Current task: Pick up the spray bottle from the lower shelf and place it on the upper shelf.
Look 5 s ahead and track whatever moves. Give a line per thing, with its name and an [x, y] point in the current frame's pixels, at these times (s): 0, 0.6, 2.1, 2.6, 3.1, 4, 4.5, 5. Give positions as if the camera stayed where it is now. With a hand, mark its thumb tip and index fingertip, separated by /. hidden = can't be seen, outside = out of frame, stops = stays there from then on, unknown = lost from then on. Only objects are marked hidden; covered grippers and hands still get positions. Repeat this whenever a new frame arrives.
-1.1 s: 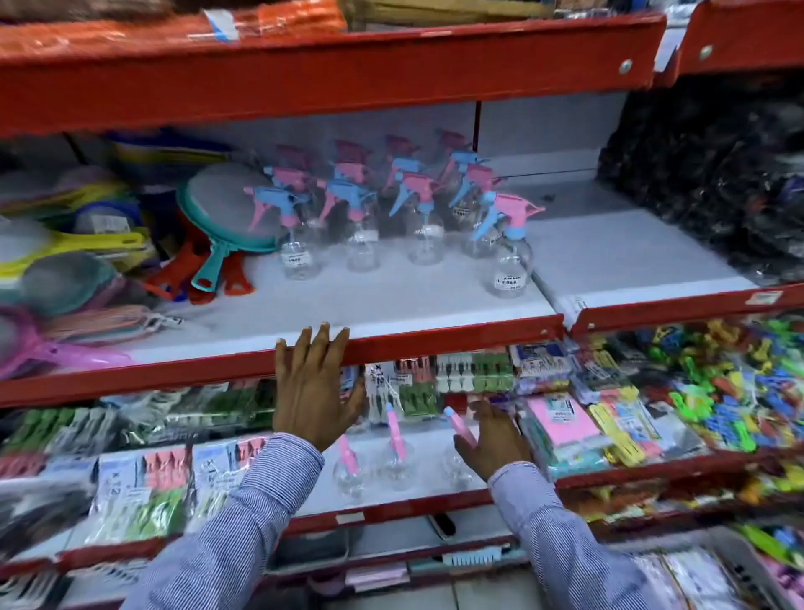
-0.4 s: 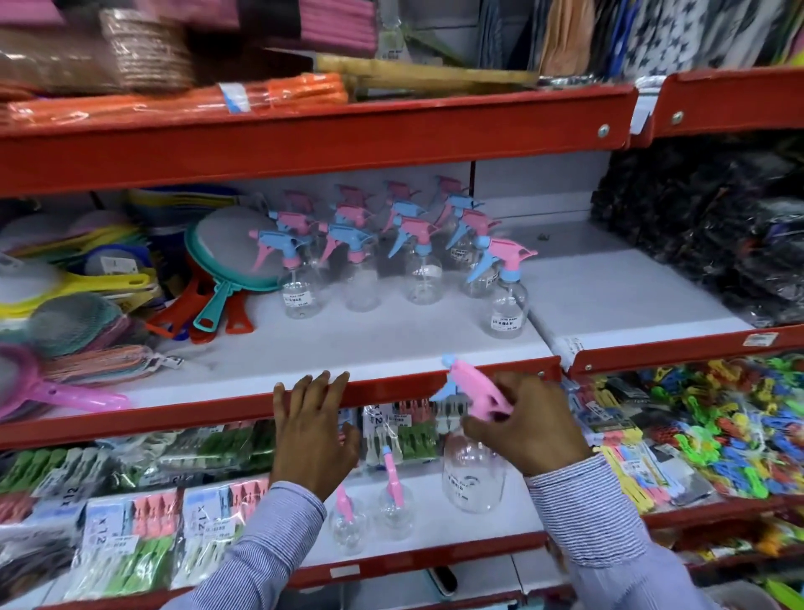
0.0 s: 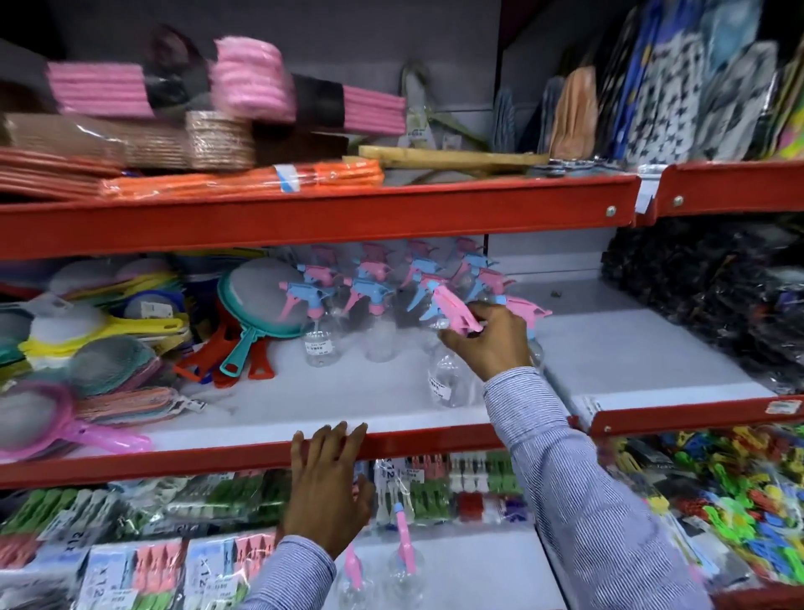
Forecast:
clear spray bottle with pink head: [407, 566] [407, 566] [415, 561] [363, 366] [366, 361] [352, 358] stops
clear spray bottle with pink head: [357, 584] [357, 584] [357, 584] [357, 584] [357, 584] [357, 584] [344, 563] [279, 392]
left hand: [366, 487]/[360, 433] [365, 484]/[360, 434] [302, 483]/[302, 437] [295, 487]/[302, 437] [298, 492]/[304, 435] [253, 488]/[251, 437] [245, 493]/[250, 441] [243, 492]/[252, 443]
right hand: [444, 336]/[453, 326] [440, 342]/[484, 295] [393, 522]/[414, 520] [353, 352]/[367, 332] [367, 348]/[402, 303] [334, 566]/[359, 523] [330, 562]/[339, 548] [267, 375]/[288, 368]

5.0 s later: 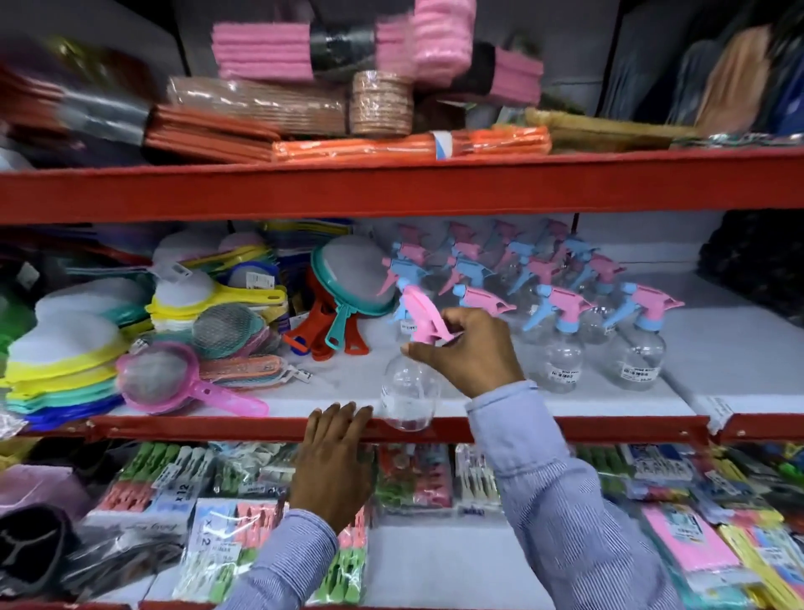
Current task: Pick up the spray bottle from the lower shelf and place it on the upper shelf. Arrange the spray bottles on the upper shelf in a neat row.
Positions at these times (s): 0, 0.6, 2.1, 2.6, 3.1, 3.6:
clear spray bottle with pink head: [484, 314] [484, 314] [484, 314] [484, 314] [498, 344] [502, 342]
clear spray bottle with pink head: [413, 367] [408, 345] [410, 344] [417, 344] stops
left hand: [362, 463]/[364, 416] [359, 458]/[366, 415] [405, 377]/[395, 347] [482, 387]/[462, 351] [482, 389]/[466, 351] [551, 401]/[537, 365]
right hand: [405, 349]/[423, 343] [401, 335]/[427, 285] [421, 379]/[429, 363] [509, 382]/[520, 354] [511, 378]/[515, 350] [608, 389]/[603, 366]

